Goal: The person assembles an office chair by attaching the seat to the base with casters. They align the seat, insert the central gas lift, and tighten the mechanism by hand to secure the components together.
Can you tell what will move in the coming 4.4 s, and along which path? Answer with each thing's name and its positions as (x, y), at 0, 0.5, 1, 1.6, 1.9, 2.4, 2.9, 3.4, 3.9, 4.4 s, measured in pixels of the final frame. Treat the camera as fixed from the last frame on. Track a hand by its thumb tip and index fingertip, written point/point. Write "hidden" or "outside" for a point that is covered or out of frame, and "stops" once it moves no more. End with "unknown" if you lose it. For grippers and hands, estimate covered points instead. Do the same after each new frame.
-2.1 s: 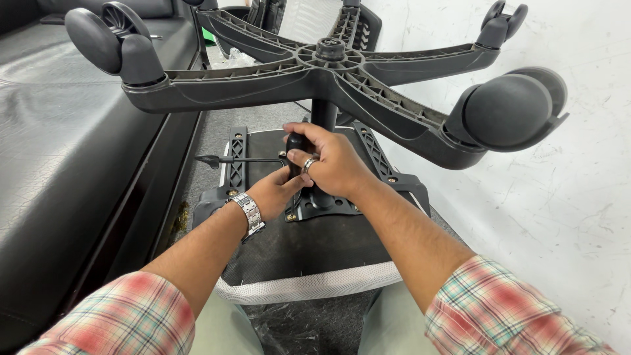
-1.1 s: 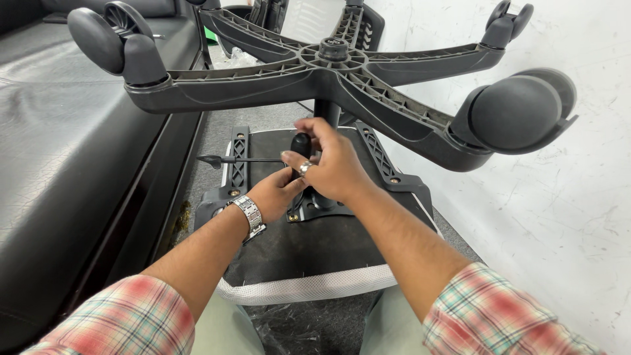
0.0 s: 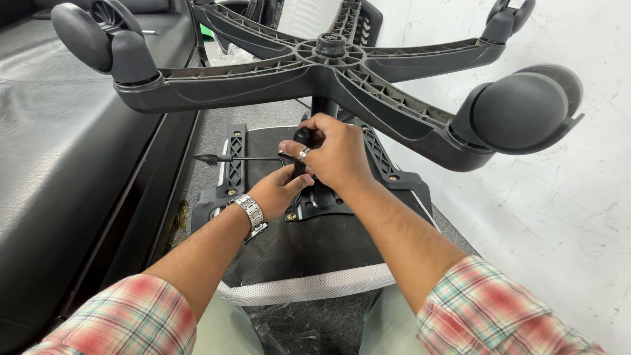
left hand: (307, 179)/(310, 181) (306, 178)/(309, 178) (310, 183)/(304, 191) (307, 182)/(301, 189) (309, 179)/(306, 182) (312, 180)/(304, 187) (315, 184)/(308, 192) (316, 182)/(305, 193) stops
right hand: (283, 145)/(301, 131) (294, 145)/(290, 127) (291, 145)/(283, 128) (280, 155)/(282, 139) (283, 157)/(295, 143) (285, 156)/(284, 133) (287, 156)/(285, 136) (282, 157)/(293, 139) (290, 154)/(292, 134) (278, 151)/(300, 138)

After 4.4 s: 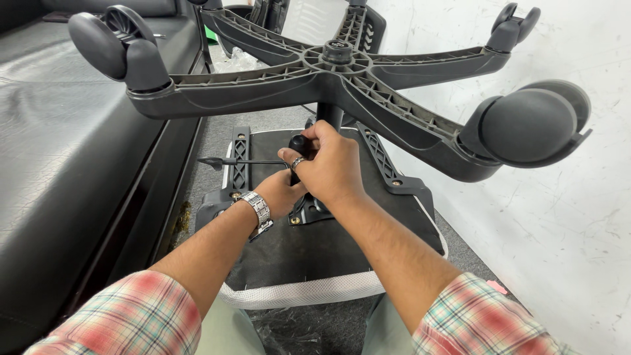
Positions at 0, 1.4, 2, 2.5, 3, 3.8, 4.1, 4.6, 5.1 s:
black-handled screwdriver: (296, 176) (243, 153) (241, 150) (242, 149) (241, 150) (243, 150) (241, 150) (279, 159) (307, 167)
left hand: (314, 183)/(304, 194) (254, 161)/(239, 156) (254, 158)/(236, 155) (255, 160)/(236, 161) (255, 160)/(236, 158) (253, 157)/(240, 159) (252, 155)/(238, 152) (283, 167)/(277, 158) (322, 179)/(303, 174)
right hand: (281, 154)/(304, 141) (241, 139)/(234, 128) (240, 138)/(233, 132) (240, 138)/(230, 131) (242, 139)/(233, 134) (237, 136)/(233, 126) (234, 136)/(232, 135) (279, 145)/(270, 120) (311, 154)/(299, 129)

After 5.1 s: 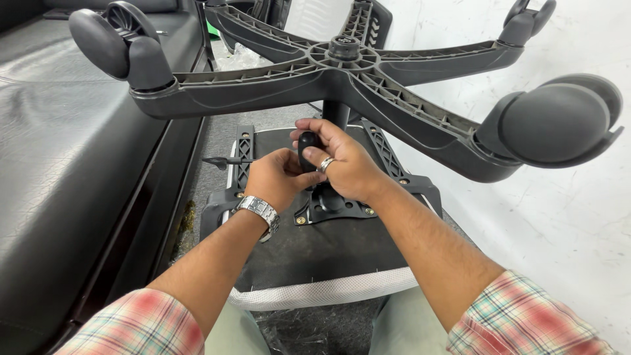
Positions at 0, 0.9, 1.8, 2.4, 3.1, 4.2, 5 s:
left hand: (321, 178)/(302, 173) (313, 177)/(290, 172) (312, 179)/(290, 173) (316, 178)/(293, 171) (314, 178)/(291, 172) (313, 182)/(301, 179) (307, 185)/(297, 184)
right hand: (309, 152)/(297, 128) (300, 152)/(287, 135) (295, 153)/(285, 135) (293, 153)/(289, 130) (296, 154)/(291, 133) (296, 152)/(296, 137) (294, 159)/(302, 138)

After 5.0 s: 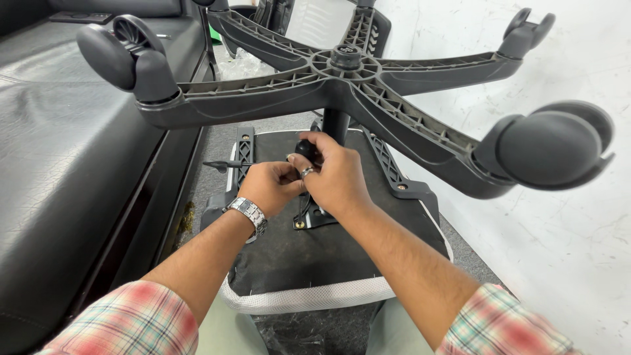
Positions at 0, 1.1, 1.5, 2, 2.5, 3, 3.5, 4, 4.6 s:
black-handled screwdriver: (304, 172) (371, 170) (370, 173) (372, 172) (368, 182) (369, 172) (370, 170) (371, 172) (370, 175)
left hand: (305, 185)/(296, 184) (378, 177)/(370, 174) (375, 177)/(371, 174) (376, 177)/(372, 176) (373, 176)/(360, 179) (381, 177)/(367, 178) (379, 175)/(369, 176) (383, 179)/(371, 180) (381, 184)/(369, 184)
right hand: (294, 159)/(302, 138) (370, 152)/(364, 158) (367, 155)/(366, 165) (370, 155)/(369, 168) (355, 158)/(368, 161) (368, 149)/(370, 153) (375, 144)/(369, 140) (367, 148)/(371, 148) (368, 155)/(365, 163)

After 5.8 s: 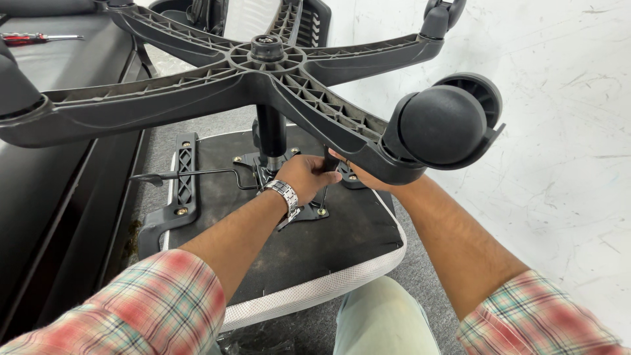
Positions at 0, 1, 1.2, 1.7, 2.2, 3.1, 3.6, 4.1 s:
black-handled screwdriver: (328, 170) (324, 168) (324, 169) (329, 170) (330, 170) (326, 168) (325, 169) (268, 198)
left hand: (340, 177)/(334, 174) (334, 173)/(330, 171) (332, 175)/(327, 176) (338, 177)/(335, 175) (338, 177)/(334, 172) (334, 174)/(333, 171) (335, 174)/(329, 173) (270, 165)/(276, 172)
right hand: (337, 155)/(333, 144) (322, 143)/(323, 149) (318, 144)/(328, 160) (324, 144)/(335, 149) (333, 148)/(331, 146) (319, 142)/(323, 141) (319, 141)/(327, 144) (352, 168)/(361, 167)

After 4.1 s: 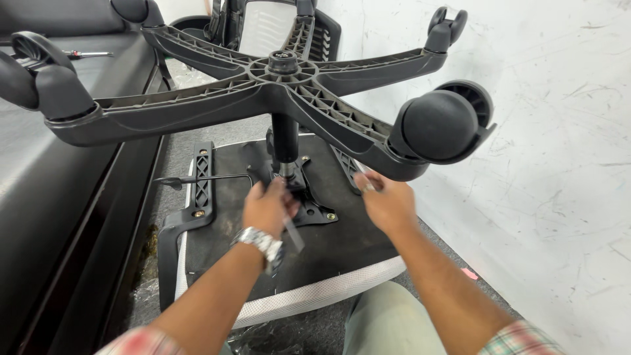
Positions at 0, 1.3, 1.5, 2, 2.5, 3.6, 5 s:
black-handled screwdriver: (276, 207) (202, 273) (185, 274) (166, 320) (161, 297) (136, 269) (125, 229)
office chair with five-caster base: (287, 163) (292, 164) (292, 163) (289, 161) (289, 158) (289, 160) (260, 145)
left hand: (278, 175)/(284, 182) (223, 269)/(194, 284) (223, 269)/(197, 294) (199, 278)/(204, 305) (196, 263)/(183, 300) (173, 241)/(156, 277) (160, 211)/(161, 225)
right hand: (357, 177)/(367, 176) (384, 214)/(400, 234) (384, 213)/(397, 233) (382, 212)/(396, 231) (379, 213)/(378, 224) (371, 235)/(374, 249) (293, 252)/(285, 270)

